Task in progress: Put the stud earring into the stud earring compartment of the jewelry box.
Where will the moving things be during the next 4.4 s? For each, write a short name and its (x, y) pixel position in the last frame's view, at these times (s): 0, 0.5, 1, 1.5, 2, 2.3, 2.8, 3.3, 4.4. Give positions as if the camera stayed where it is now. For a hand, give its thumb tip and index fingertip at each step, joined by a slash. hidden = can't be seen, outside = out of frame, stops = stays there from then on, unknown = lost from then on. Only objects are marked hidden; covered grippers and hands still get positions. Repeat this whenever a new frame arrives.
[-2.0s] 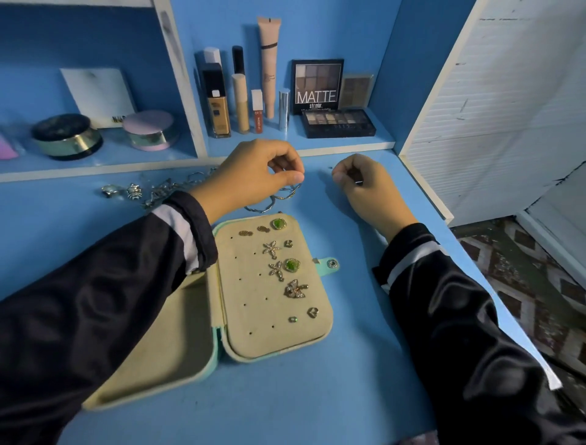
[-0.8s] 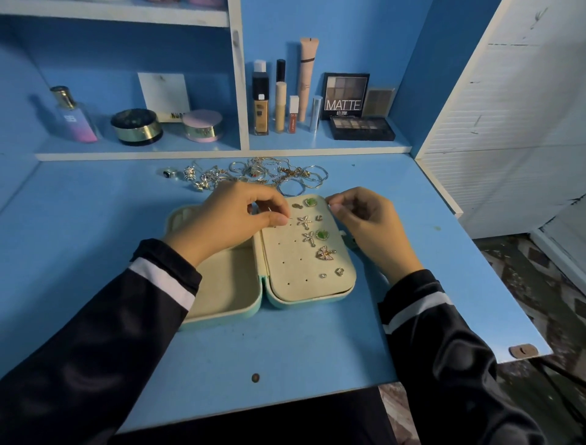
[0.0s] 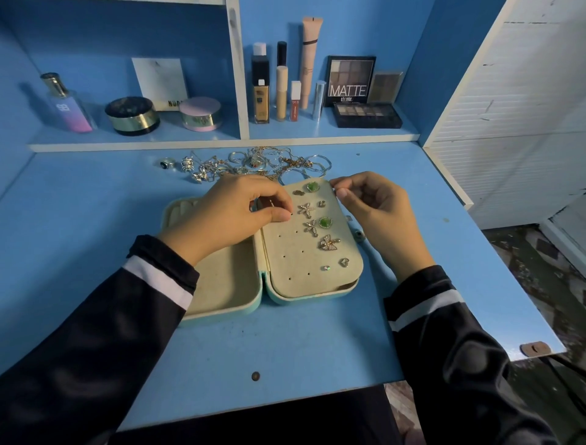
mint green jewelry box: (264, 251) (264, 252) (263, 249) (258, 245) (256, 243) (256, 244) stops
left hand: (290, 215)/(294, 209) (289, 210)/(295, 206) (288, 206)/(291, 195) (283, 203)/(285, 152) (268, 198)/(264, 151) (256, 202)/(247, 159) (251, 201)/(243, 158) stops
right hand: (341, 192)/(337, 192) (341, 191)/(337, 192) (341, 185)/(337, 185) (327, 168)/(324, 168) (299, 171)/(296, 170) (285, 189)/(281, 185) (275, 196)/(268, 194) (274, 200)/(266, 199) (272, 200)/(268, 201)

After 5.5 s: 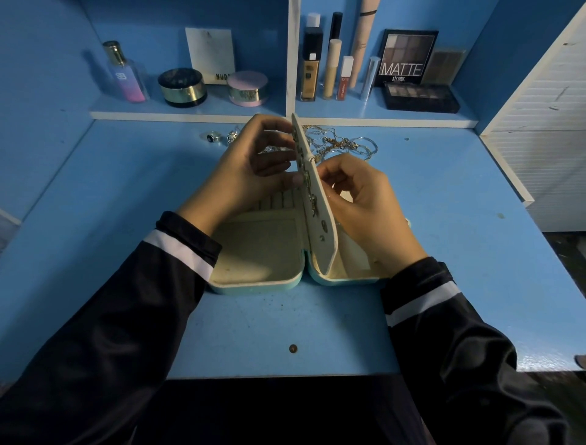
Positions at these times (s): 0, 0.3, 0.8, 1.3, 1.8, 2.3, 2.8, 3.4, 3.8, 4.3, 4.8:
left hand: (301, 177)/(292, 134) (298, 178)/(291, 132) (299, 178)/(291, 133) (301, 176)/(292, 131) (301, 179)/(293, 134) (310, 178)/(307, 132) (328, 178)/(335, 132) (338, 190)/(348, 161) (337, 190)/(347, 166) (342, 158)/(351, 152) (338, 151)/(349, 141)
right hand: (315, 184)/(312, 181) (316, 183)/(310, 179) (318, 182)/(311, 178) (317, 180)/(311, 177) (319, 181)/(313, 179) (343, 140)/(335, 120) (359, 150)/(347, 127) (388, 199)/(377, 176) (383, 204)/(374, 183) (409, 172)/(403, 167) (416, 142)/(414, 134)

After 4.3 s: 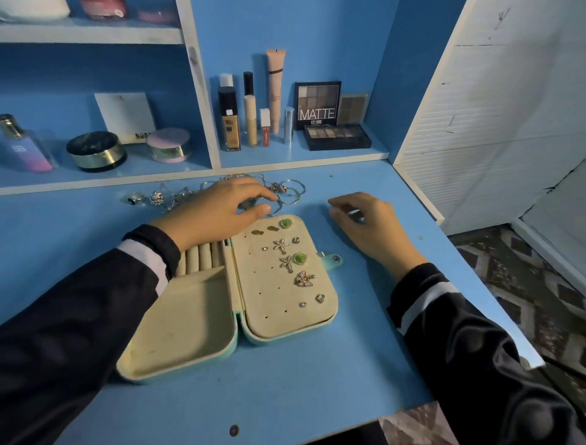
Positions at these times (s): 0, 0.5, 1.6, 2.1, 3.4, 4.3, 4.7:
butterfly stud earring: hidden (248, 209) hidden (284, 213) (286, 204) (256, 222) (259, 250)
left hand: (269, 206)/(278, 198) (267, 197)/(277, 186) (288, 216)/(295, 216) (284, 206)/(290, 208) (285, 200)/(287, 197) (254, 216)/(257, 215) (253, 243)/(258, 240)
right hand: (334, 210)/(330, 205) (339, 178)/(337, 171) (336, 174)/(331, 175) (338, 174)/(334, 175) (339, 169)/(335, 170) (312, 216)/(309, 219) (315, 226)/(312, 228)

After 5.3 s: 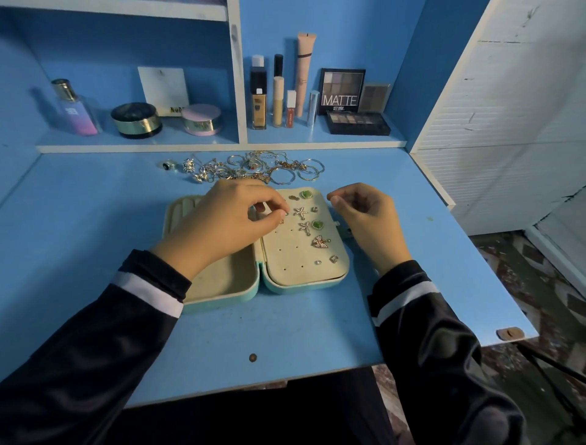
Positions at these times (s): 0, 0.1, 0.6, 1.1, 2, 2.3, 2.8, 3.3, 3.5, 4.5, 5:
butterfly stud earring: (285, 214) (285, 214) (282, 216) (284, 220) (280, 228) (282, 229) (281, 231) (280, 229) (281, 229) (272, 222) (266, 222)
left hand: (282, 211)/(288, 209) (281, 210)/(288, 208) (281, 210)/(287, 207) (282, 214)/(284, 209) (288, 219)/(291, 217) (286, 220)/(290, 217) (283, 221)/(294, 218) (285, 220)/(292, 214) (287, 221)/(291, 213) (274, 214)/(274, 150) (264, 215)/(262, 153)
right hand: (334, 197)/(331, 199) (333, 199)/(330, 201) (333, 193)/(328, 194) (332, 185)/(329, 185) (331, 185)/(329, 185) (332, 185)/(329, 185) (332, 185)/(329, 185) (332, 185)/(329, 186) (331, 183)/(329, 184) (305, 171)/(301, 172) (286, 202)/(286, 196)

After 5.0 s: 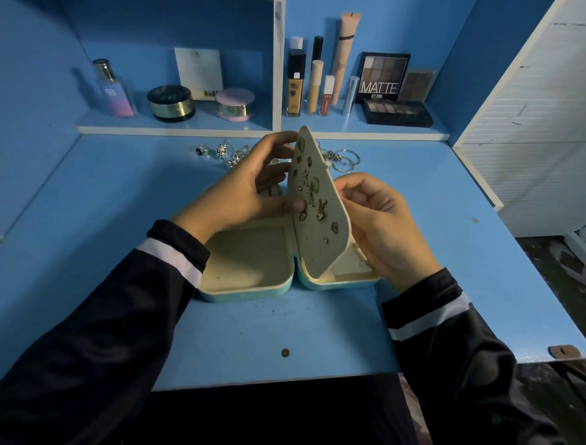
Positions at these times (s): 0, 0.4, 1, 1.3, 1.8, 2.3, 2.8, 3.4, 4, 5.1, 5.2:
left hand: (301, 207)/(302, 142) (303, 209)/(293, 141) (304, 206)/(298, 127) (305, 204)/(297, 130) (303, 203)/(295, 126) (299, 204)/(291, 132) stops
right hand: (332, 195)/(328, 189) (322, 201)/(316, 198) (314, 210)/(314, 205) (311, 212)/(311, 206) (309, 210)/(309, 204) (307, 214)/(309, 205) (306, 212)/(306, 205) (302, 212)/(303, 205) (307, 210)/(306, 208) (304, 209)/(302, 203) (304, 210)/(301, 205)

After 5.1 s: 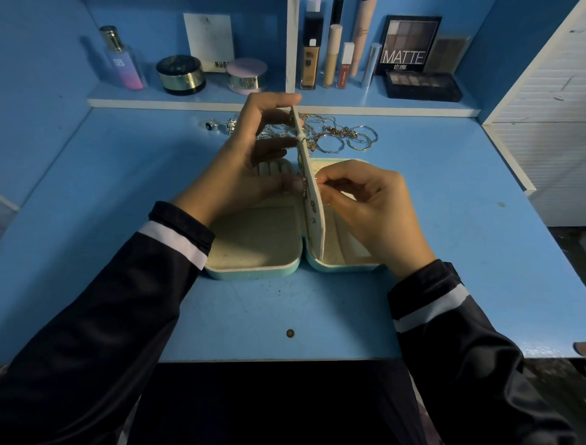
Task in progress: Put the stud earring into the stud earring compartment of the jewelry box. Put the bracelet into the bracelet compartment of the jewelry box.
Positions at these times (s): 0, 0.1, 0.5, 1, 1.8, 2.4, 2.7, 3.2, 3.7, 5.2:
mint green jewelry box: (301, 213) (302, 213) (302, 214) (303, 212) (303, 214) (302, 217) (303, 218) (303, 217) (285, 212) (302, 227)
butterfly stud earring: hidden hidden hidden (309, 195) (321, 231) stops
left hand: (308, 182)/(296, 106) (309, 182)/(298, 102) (313, 181)/(303, 96) (310, 179)/(315, 92) (328, 166)/(337, 125) (321, 174)/(336, 151) (319, 173)/(332, 152) (318, 171)/(329, 155) (271, 181)/(279, 154) (271, 205)/(246, 164)
right hand: (315, 187)/(313, 181) (315, 189)/(312, 182) (329, 185)/(322, 172) (347, 200)/(363, 141) (372, 235)/(398, 176) (378, 258)/(398, 214) (376, 260)/(395, 219) (367, 263)/(392, 225) (376, 225)/(386, 194) (346, 213)/(360, 170)

